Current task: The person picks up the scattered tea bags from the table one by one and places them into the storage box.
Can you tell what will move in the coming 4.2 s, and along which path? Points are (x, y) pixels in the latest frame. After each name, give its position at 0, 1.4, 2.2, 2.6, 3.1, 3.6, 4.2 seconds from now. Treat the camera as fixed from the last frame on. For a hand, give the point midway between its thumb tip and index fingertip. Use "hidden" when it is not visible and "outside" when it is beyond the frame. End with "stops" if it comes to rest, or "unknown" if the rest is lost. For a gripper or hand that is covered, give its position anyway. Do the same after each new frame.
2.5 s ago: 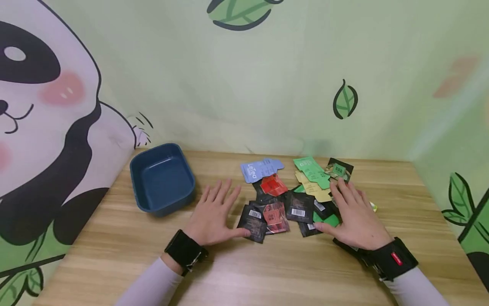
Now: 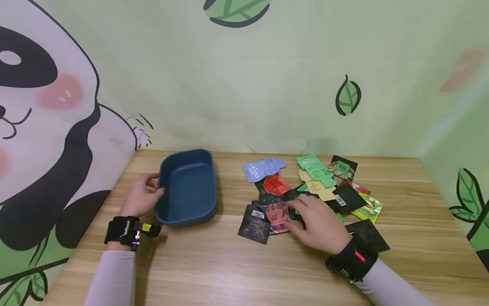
blue storage box: (187, 187) (241, 220) (248, 225) stops
black tea bag with barcode: (295, 207) (291, 215) (255, 213) (244, 221) (245, 224) stops
tea bag with red label: (277, 217) (277, 217) (277, 217) hidden hidden hidden (305, 239)
left hand: (166, 179) (213, 202) (217, 214) stops
right hand: (281, 209) (295, 204) (257, 198) (245, 204) (244, 206) (241, 206) (286, 209)

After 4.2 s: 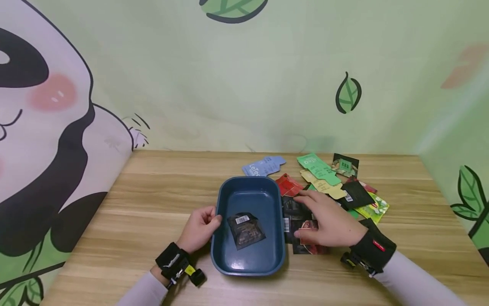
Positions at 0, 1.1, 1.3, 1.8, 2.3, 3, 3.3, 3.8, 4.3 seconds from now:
tea bag with red label: (307, 239) (312, 243) (312, 243) (309, 225) (275, 219) (245, 252) stops
right hand: (287, 210) (301, 236) (301, 234) (295, 205) (268, 199) (242, 208) (256, 206) (286, 206) (306, 209)

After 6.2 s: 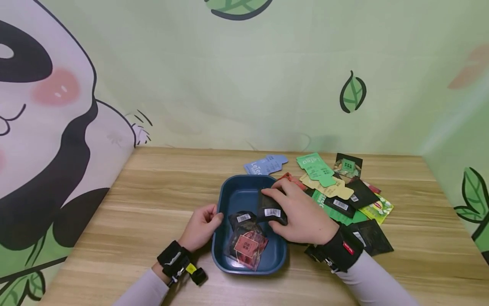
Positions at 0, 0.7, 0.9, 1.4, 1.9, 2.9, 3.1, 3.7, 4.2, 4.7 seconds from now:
black tea bag with barcode: (272, 209) (250, 221) (249, 222) (245, 229) stops
right hand: (262, 202) (243, 214) (243, 215) (243, 215) (265, 214) (283, 222) (284, 221) (284, 222) (284, 224) (288, 224)

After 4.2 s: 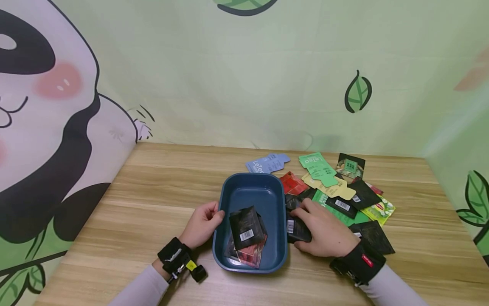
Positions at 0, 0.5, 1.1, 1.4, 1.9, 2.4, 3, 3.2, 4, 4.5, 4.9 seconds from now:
black tea bag with barcode: (298, 228) (299, 227) (303, 230) (303, 229) (306, 227) (292, 213) (244, 231) (241, 235) (242, 230) stops
right hand: (285, 223) (289, 224) (294, 227) (294, 227) (293, 220) (277, 209) (239, 225) (235, 227) (238, 225) (279, 220) (310, 222)

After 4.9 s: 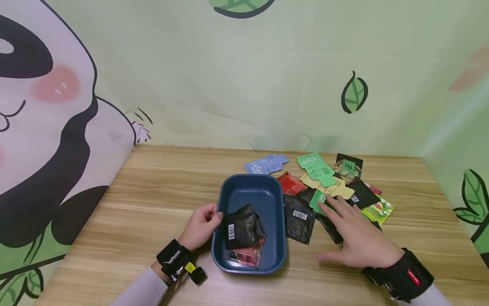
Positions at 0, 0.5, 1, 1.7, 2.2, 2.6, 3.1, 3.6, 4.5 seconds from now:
black tea bag with barcode: (369, 237) (369, 237) (361, 236) (359, 240) (356, 237) (335, 228) (290, 226) (253, 233) (250, 250)
yellow-green Lipton tea bag: (380, 210) (380, 210) (384, 207) (387, 217) (387, 220) stops
right hand: (309, 222) (333, 217) (348, 224) (345, 229) (342, 230) (324, 223) (281, 219) (248, 233) (232, 232)

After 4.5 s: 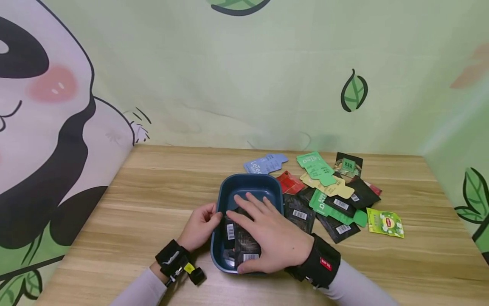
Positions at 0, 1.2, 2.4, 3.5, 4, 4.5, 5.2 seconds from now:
black tea bag with barcode: (300, 218) (300, 218) (296, 223) (295, 228) (300, 222) (292, 224) (266, 239)
right hand: (231, 233) (274, 219) (284, 219) (287, 225) (291, 215) (281, 216) (259, 234)

